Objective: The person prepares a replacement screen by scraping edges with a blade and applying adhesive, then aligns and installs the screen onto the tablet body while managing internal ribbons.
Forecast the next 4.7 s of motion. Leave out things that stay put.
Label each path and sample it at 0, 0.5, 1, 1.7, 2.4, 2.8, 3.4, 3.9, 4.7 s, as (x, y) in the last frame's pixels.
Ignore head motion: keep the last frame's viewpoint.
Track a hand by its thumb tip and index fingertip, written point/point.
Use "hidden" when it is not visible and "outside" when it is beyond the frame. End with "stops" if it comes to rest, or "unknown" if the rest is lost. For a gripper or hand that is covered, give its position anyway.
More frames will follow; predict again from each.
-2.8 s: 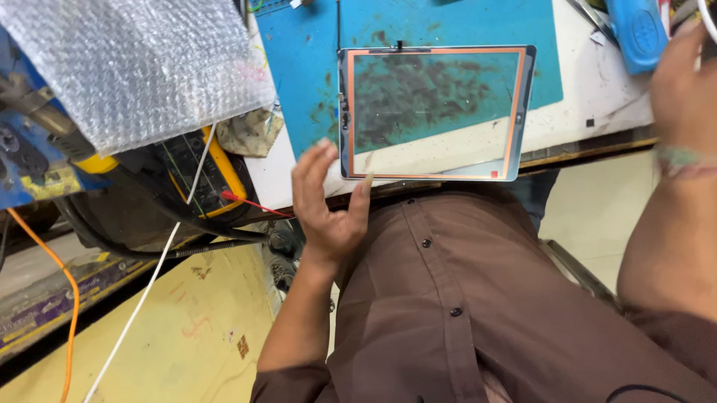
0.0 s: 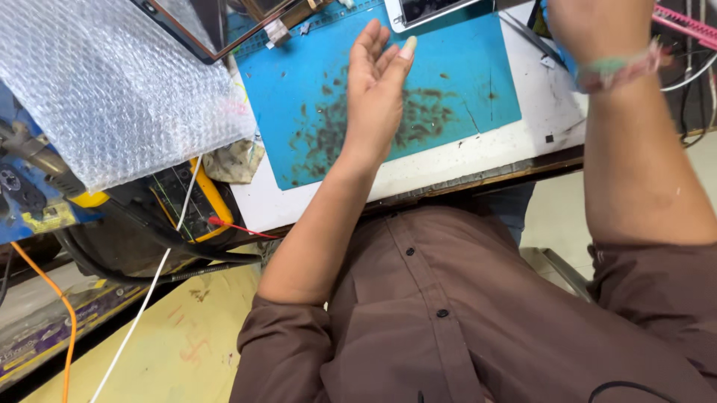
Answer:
silver tablet body: hidden outside (505, 31) (309, 90) (309, 90) (309, 90) (309, 90) (342, 112) (350, 113)
black LCD panel with silver back: hidden outside (505, 31) (310, 90) (310, 90) (310, 90) (310, 90) (340, 112) (346, 112)
left hand: (408, 50)/(375, 19) (431, 13)/outside (420, 130)/(406, 95) (231, 216)/(195, 166) (157, 220)/(114, 150) (184, 188)/(142, 110) (251, 145)/(232, 103) (318, 182)/(283, 152) (298, 184)/(284, 161)

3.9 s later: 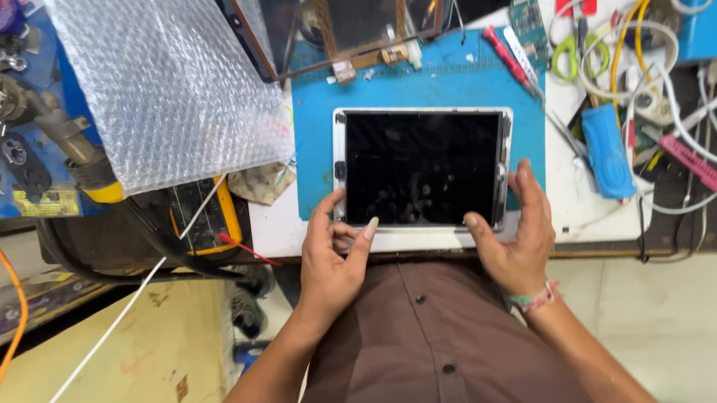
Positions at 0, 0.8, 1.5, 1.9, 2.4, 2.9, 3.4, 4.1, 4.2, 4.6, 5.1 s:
black LCD panel with silver back: (422, 168) (423, 167) (422, 170) (427, 183) (483, 179) (553, 182) (631, 195) (625, 193) (616, 192) (595, 178) (569, 155)
left hand: (373, 226)/(341, 186) (350, 222)/(336, 194) (336, 212)/(343, 199) (341, 212)/(355, 214) (465, 244)/(474, 219) (555, 134)/(544, 93) (712, 83)/outside outside outside outside outside
right hand: (470, 211)/(529, 163) (476, 207)/(527, 163) (478, 206)/(526, 165) (477, 211)/(523, 166) (464, 287)/(540, 217) (538, 244)/(631, 222) (573, 252)/(603, 263) (599, 253)/(604, 258) (607, 252)/(605, 249) (633, 229)/(610, 234) (626, 236)/(603, 231)

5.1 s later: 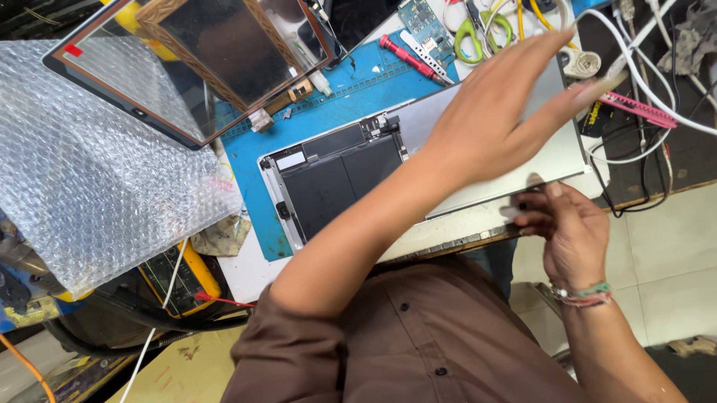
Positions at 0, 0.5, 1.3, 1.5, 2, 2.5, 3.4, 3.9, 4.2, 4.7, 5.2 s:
clear glass digitizer with dark frame: (196, 54) (196, 54) (290, 80) (301, 81) (307, 90) (309, 92) (303, 96) (307, 94) (302, 94) (301, 98) (294, 99)
left hand: (570, 97)/(553, 38) (155, 126)/(102, 119) (251, 119)/(240, 106) (259, 120)/(249, 112) (264, 128)/(253, 120) stops
right hand: (558, 190)/(540, 191) (428, 169)/(432, 148) (380, 46)/(392, 35) (403, 76)/(420, 43) (395, 133)/(382, 114) (373, 131)/(367, 109) (377, 134)/(358, 118) (370, 151)/(352, 128) (375, 149)/(350, 121) (376, 132)/(366, 113) (371, 117)/(366, 107)

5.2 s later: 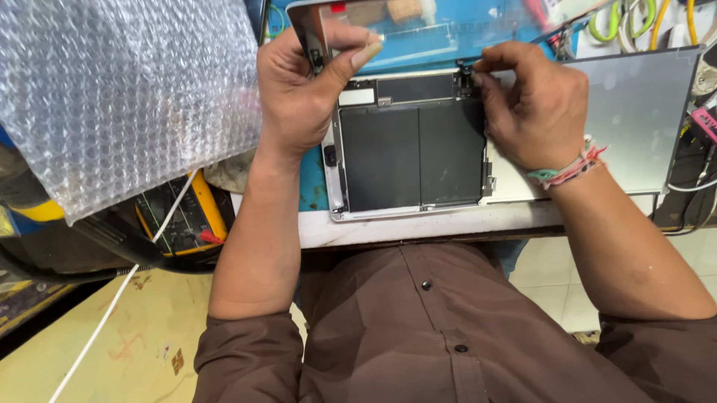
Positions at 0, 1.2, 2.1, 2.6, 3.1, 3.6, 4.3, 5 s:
clear glass digitizer with dark frame: (443, 25) (428, 60) (431, 60) (435, 57) (434, 57) (441, 47) (443, 42) (443, 40)
left hand: (366, 54)/(361, 40) (369, 60)/(366, 53) (365, 57)/(363, 51) (367, 55)/(362, 51) (369, 59)/(366, 54) (371, 58)/(369, 53) stops
right hand: (487, 78)/(496, 63) (493, 101)/(476, 79) (494, 113)/(474, 83) (501, 104)/(477, 78) (494, 103)/(478, 82) (488, 120)/(468, 89) (482, 129)/(465, 95) (481, 131)/(465, 96)

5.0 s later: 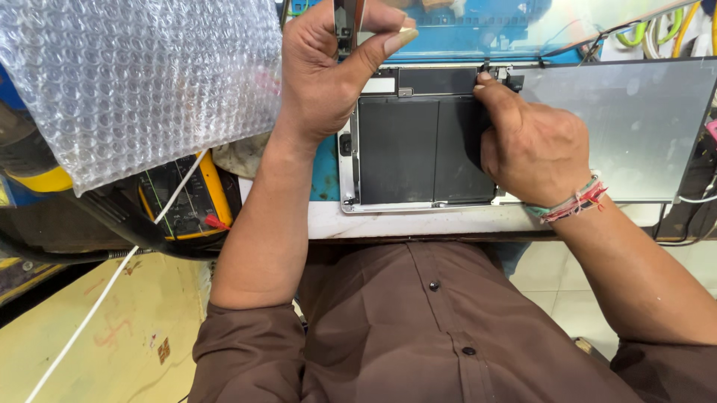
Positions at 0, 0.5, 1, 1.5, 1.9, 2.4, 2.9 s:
clear glass digitizer with dark frame: (476, 25) (474, 25) (476, 29) (475, 31) (470, 37) stops
right hand: (500, 126)/(487, 88) (513, 105)/(509, 77) (489, 112)/(486, 84) (491, 116)/(488, 86) (492, 108)/(484, 84) (489, 116)/(481, 80) (488, 116)/(483, 80)

